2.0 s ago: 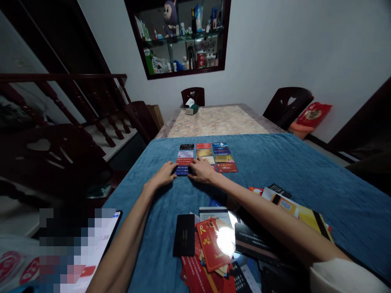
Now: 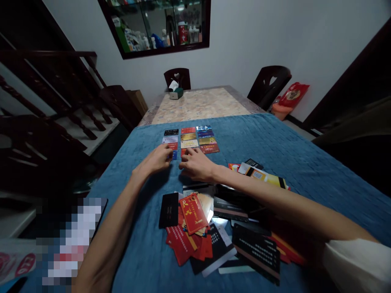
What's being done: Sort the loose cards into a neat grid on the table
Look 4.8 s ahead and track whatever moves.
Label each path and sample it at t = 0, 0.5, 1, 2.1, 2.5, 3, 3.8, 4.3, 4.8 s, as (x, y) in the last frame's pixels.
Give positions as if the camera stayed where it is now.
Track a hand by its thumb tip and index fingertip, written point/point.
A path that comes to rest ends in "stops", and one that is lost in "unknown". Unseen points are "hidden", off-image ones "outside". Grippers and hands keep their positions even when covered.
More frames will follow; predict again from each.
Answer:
red card with gold print: (194, 213) (194, 213) (194, 217) (199, 201) (200, 195) (201, 186) (203, 180) (203, 177) (205, 172)
left hand: (170, 159)/(173, 160) (187, 174)/(186, 174) (187, 175)/(187, 176) (188, 178)/(191, 185) (195, 190)/(190, 189) (196, 187)/(196, 186) (191, 180)/(194, 175) (192, 175)/(194, 173) (195, 173)/(199, 169)
right hand: (183, 173)/(181, 169) (202, 205)/(190, 197) (206, 215)/(183, 207) (206, 199)/(194, 191) (204, 198)/(200, 185) (203, 190)/(202, 179) (212, 175)/(206, 171) (210, 179)/(204, 166) (215, 175)/(208, 164)

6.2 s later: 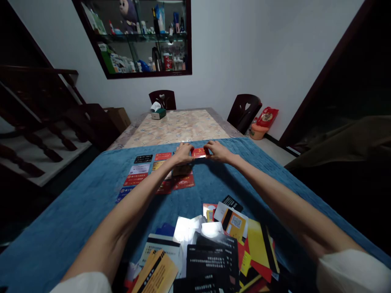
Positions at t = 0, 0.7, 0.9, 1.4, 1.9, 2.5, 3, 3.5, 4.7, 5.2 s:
black card with white text: (199, 286) (199, 286) (199, 286) (199, 286) (199, 286) (199, 286) (199, 286) (200, 284) (197, 249) (196, 242)
left hand: (193, 159)/(194, 153) (191, 156)/(193, 153) (191, 156)/(193, 153) (192, 156)/(193, 155) (192, 166)/(197, 159) (195, 211)/(206, 199) (190, 269)/(199, 258) outside/(196, 283) (180, 259)/(192, 263) (175, 255)/(200, 240)
right hand: (207, 158)/(204, 152) (203, 154)/(202, 150) (202, 155)/(202, 151) (203, 154)/(203, 152) (211, 160)/(208, 156) (222, 194)/(217, 192) (205, 290)/(200, 265) outside/(196, 282) (210, 257)/(199, 245) (212, 253)/(195, 234)

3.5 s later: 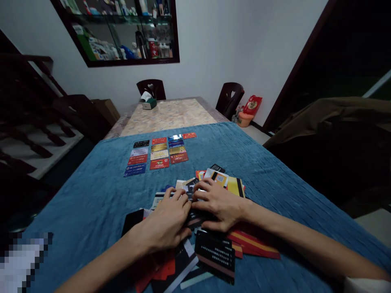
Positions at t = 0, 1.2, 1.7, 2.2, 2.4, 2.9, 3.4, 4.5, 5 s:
black card with white text: (195, 216) (192, 197) (191, 194) (191, 193) (191, 191) (190, 188) (186, 181) (142, 141) (140, 142)
left hand: (191, 231)/(193, 213) (181, 199)/(189, 202) (177, 198)/(193, 188) (175, 193)/(188, 188) (174, 192)/(188, 187) (175, 190)/(184, 182) (174, 188)/(180, 175) (135, 148)/(138, 140) (133, 147)/(136, 143)
right hand: (202, 227)/(193, 211) (201, 197)/(193, 191) (202, 196)/(190, 185) (200, 196)/(191, 184) (200, 194)/(192, 183) (202, 190)/(192, 180) (196, 185)/(186, 173) (150, 146)/(148, 137) (147, 145)/(147, 140)

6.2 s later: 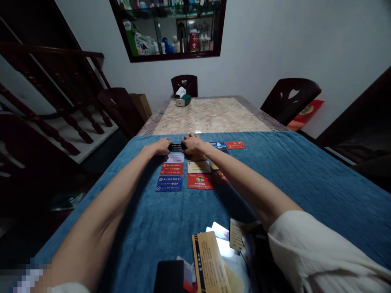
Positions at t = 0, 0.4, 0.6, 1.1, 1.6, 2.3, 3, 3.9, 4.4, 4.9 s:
tan card with black stripe: (210, 262) (210, 262) (210, 262) (210, 262) (210, 262) (210, 262) (229, 266) (228, 263) (219, 236) (216, 234)
left hand: (167, 152)/(172, 148) (167, 153)/(171, 150) (168, 154)/(171, 151) (168, 148)/(172, 139) (198, 155)/(196, 157) (227, 221)/(226, 223) (242, 285)/(216, 261) (222, 288)/(224, 270) (205, 254)/(207, 267) (199, 243)/(201, 257)
right hand: (183, 152)/(183, 146) (183, 151)/(183, 146) (184, 151)/(184, 146) (190, 150)/(186, 144) (225, 157)/(222, 158) (271, 228)/(263, 228) (238, 247)/(230, 238) (237, 266)/(226, 253) (235, 234)/(227, 234) (232, 237)/(227, 231)

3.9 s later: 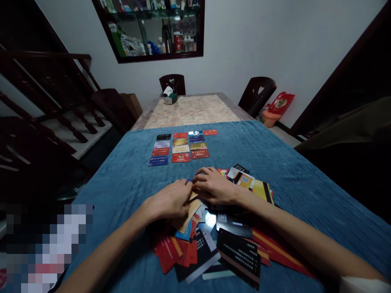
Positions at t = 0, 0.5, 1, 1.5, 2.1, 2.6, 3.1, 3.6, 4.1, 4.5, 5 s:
tan card with black stripe: (193, 196) (188, 183) (187, 183) (188, 180) (192, 182) (189, 184) (187, 185) (184, 185) (181, 181) stops
left hand: (186, 203)/(189, 198) (176, 187)/(178, 194) (174, 183)/(175, 191) (178, 183)/(179, 189) (182, 187)/(189, 186) (184, 187)/(184, 189) (179, 189)/(178, 191) (177, 187)/(178, 191) (175, 184)/(176, 188) (174, 184)/(178, 174) (173, 187)/(177, 173)
right hand: (197, 195)/(192, 191) (198, 182)/(194, 183) (196, 183)/(194, 182) (199, 181)/(198, 183) (199, 176)/(190, 175) (195, 180)/(189, 177) (195, 182)/(190, 180) (196, 180)/(189, 178) (193, 180)/(186, 174) stops

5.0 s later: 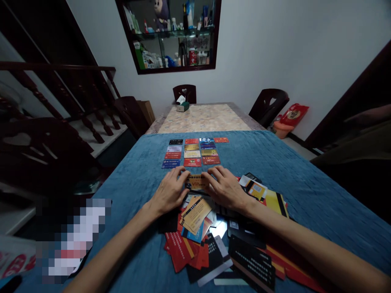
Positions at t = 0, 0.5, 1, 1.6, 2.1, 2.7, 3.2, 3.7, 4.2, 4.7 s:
tan card with black stripe: (197, 182) (183, 175) (170, 176) stops
tan card with black stripe: (197, 215) (197, 215) (197, 215) (197, 215) (197, 215) (197, 215) (197, 215) (198, 209) (197, 211) (199, 206)
left hand: (186, 188)/(191, 175) (173, 182)/(179, 168) (160, 181)/(167, 173) (162, 179)/(166, 175) (162, 177)/(165, 176) (161, 177)/(164, 174) (168, 178)/(169, 179) (200, 218)/(196, 213) (197, 223)/(196, 216) (193, 212)/(197, 214)
right hand: (206, 184)/(202, 176) (190, 180)/(189, 172) (176, 183)/(178, 174) (175, 180)/(177, 174) (174, 180)/(177, 176) (179, 180)/(177, 172) (198, 198)/(193, 194) (208, 214)/(200, 211) (208, 214)/(207, 215) (210, 209)/(204, 209)

